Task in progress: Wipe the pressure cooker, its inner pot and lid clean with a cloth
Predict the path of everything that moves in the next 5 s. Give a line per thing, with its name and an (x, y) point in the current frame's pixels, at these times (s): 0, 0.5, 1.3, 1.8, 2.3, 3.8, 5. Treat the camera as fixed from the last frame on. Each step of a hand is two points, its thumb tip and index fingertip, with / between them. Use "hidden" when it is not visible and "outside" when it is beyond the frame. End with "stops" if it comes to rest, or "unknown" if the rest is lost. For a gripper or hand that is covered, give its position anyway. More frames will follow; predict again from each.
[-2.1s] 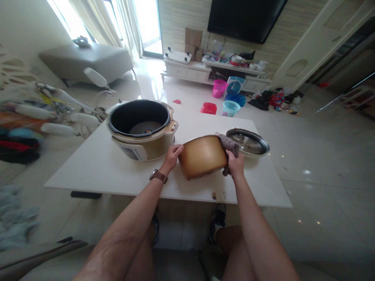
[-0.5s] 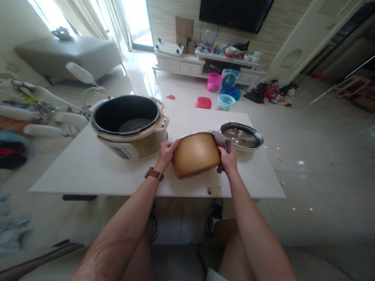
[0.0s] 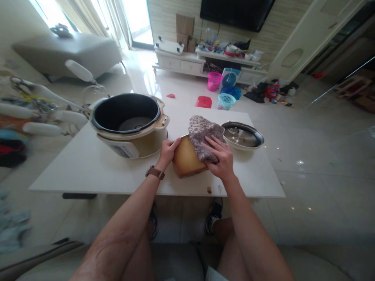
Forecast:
golden inner pot: (191, 157) (194, 153) (195, 152) (192, 154) (192, 155) (194, 151) (185, 147)
grey-brown cloth: (204, 136) (218, 137) (219, 139) (210, 135) (208, 135) (219, 133) (208, 145)
left hand: (181, 138)/(170, 151) (172, 141)/(166, 154) (180, 139)/(171, 149) (181, 137)/(170, 150) (182, 137)/(171, 149) (173, 133)/(175, 141) (168, 136)/(172, 141)
right hand: (206, 158)/(200, 144) (215, 145)/(217, 151) (216, 145)/(218, 151) (208, 152)/(207, 139) (208, 151)/(206, 139) (218, 146)/(221, 135) (195, 165)/(201, 147)

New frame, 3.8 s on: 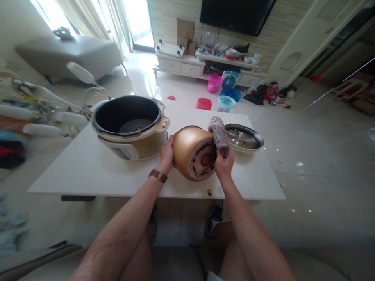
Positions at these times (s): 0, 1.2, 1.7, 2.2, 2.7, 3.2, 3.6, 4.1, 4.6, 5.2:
golden inner pot: (195, 153) (185, 149) (186, 149) (192, 149) (197, 153) (197, 150) (198, 149) (190, 151) (193, 150) (196, 148)
grey-brown cloth: (219, 135) (209, 147) (208, 133) (220, 133) (230, 134) (240, 134) (234, 139) (225, 141) (193, 152) (159, 142)
left hand: (173, 135)/(175, 143) (168, 138)/(172, 142) (170, 137)/(174, 141) (169, 137)/(173, 142) (175, 136)/(173, 149) (179, 136)/(171, 149) (182, 136)/(174, 149) (172, 139)/(171, 143) (184, 160)/(185, 153) (175, 153)/(167, 146)
right hand: (218, 148)/(221, 137) (195, 167)/(201, 149) (199, 154)/(202, 137) unknown

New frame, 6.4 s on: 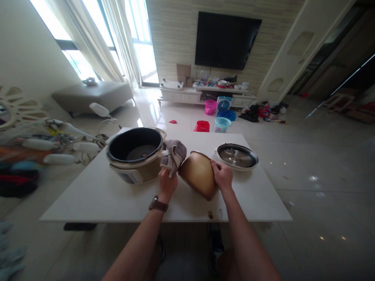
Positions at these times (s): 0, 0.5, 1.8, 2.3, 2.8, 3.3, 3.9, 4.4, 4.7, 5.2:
golden inner pot: (198, 175) (201, 182) (202, 181) (199, 179) (204, 189) (197, 178) (197, 179) stops
grey-brown cloth: (173, 156) (193, 159) (188, 160) (179, 159) (196, 166) (175, 160) (184, 158) (184, 160) (187, 159) (182, 158)
left hand: (174, 168)/(176, 164) (187, 172)/(186, 163) (185, 170)/(186, 163) (179, 166)/(178, 161) (190, 176)/(193, 167) (178, 166)/(176, 162) (179, 166)/(179, 162) (181, 170)/(181, 167) (182, 169)/(182, 164) (182, 169)/(181, 163)

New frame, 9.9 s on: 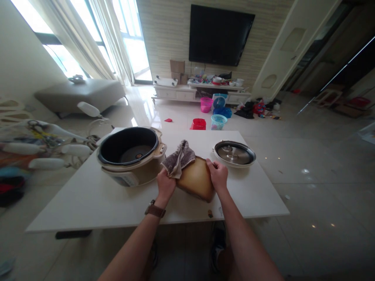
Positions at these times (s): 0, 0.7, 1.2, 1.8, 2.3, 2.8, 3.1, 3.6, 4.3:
grey-brown cloth: (178, 158) (181, 159) (169, 161) (182, 159) (169, 163) (183, 160) (169, 163) (180, 160) (180, 159)

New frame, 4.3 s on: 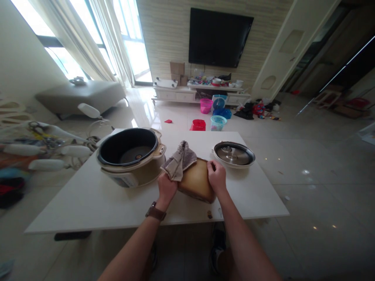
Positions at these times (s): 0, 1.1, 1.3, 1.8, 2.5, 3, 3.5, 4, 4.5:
grey-brown cloth: (179, 160) (184, 162) (174, 159) (183, 162) (176, 159) (173, 159) (181, 162) (169, 162) (180, 159)
right hand: (207, 161)/(207, 168) (208, 159)/(214, 173) (208, 160)/(215, 173) (210, 161)/(211, 172) (205, 162)/(210, 173) (205, 162)/(213, 174) (205, 162)/(203, 165) (206, 161)/(211, 171) (208, 160)/(208, 169)

